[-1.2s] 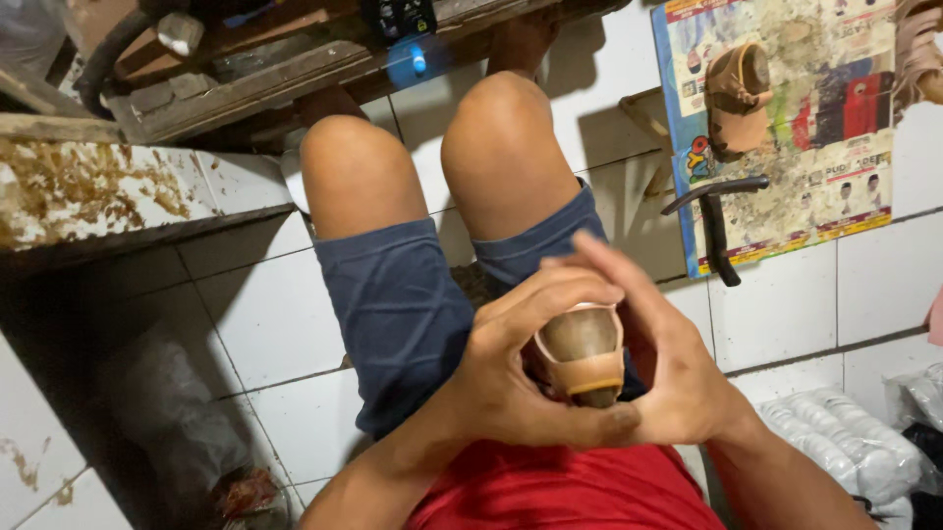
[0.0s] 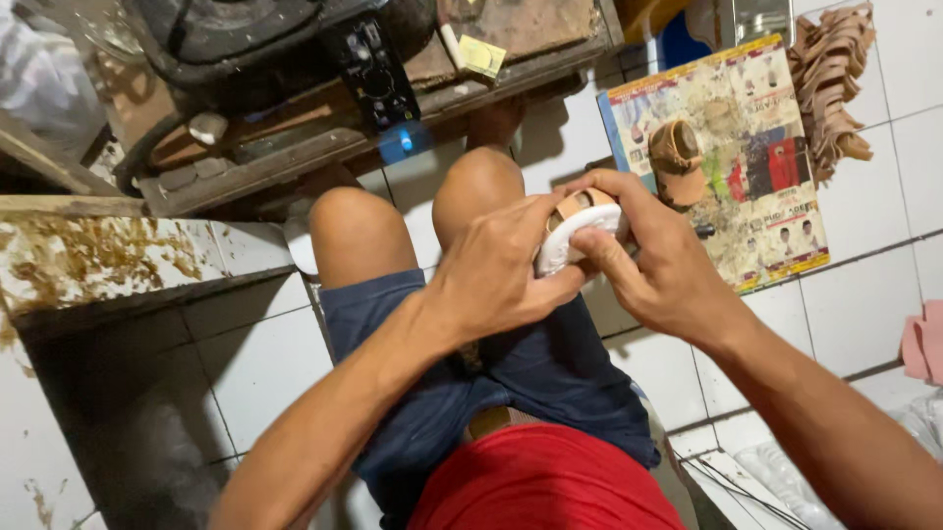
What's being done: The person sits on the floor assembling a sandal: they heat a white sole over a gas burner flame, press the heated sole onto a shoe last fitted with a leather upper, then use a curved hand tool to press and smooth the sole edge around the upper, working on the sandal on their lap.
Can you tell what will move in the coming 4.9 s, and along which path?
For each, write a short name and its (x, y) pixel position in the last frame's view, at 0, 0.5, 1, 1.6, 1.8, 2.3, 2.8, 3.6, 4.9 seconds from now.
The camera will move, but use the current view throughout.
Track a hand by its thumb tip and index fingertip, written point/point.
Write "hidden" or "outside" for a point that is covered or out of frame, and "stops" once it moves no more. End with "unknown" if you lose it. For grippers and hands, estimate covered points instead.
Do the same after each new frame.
tan sandal with white sole on a shoe last: (579, 233) (583, 242) (558, 328) (558, 341) (553, 337) (557, 328) (536, 328) (554, 356) (533, 393)
left hand: (577, 269)/(571, 198) (586, 278)/(583, 204) (578, 353)/(535, 245) (576, 378)/(497, 297) (568, 364)/(499, 286) (492, 305)/(510, 245) (476, 331)/(489, 247) (526, 399)/(505, 318) (553, 464)/(522, 311)
right hand: (576, 236)/(569, 187) (598, 244)/(591, 183) (565, 354)/(609, 327) (544, 383)/(606, 342) (544, 390)/(602, 335) (563, 378)/(588, 317) (532, 387)/(569, 322) (582, 370)/(576, 377) (582, 349)/(567, 326)

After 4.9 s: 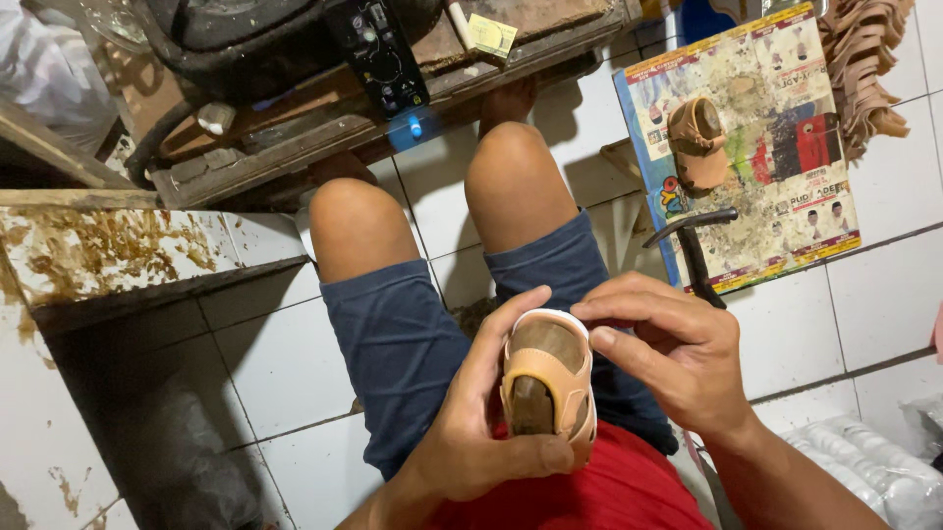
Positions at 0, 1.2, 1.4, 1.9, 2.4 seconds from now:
tan sandal with white sole on a shoe last: (548, 381) (539, 396) (543, 391) (539, 401) (542, 392)
left hand: (570, 454)/(536, 298) (564, 465)/(550, 317) (568, 461)/(557, 317) (547, 448)/(551, 310) (557, 441)/(551, 305)
right hand: (599, 336)/(583, 313) (594, 354)/(578, 338) (598, 354)/(581, 342) (599, 358)/(585, 342) (595, 349)/(578, 333)

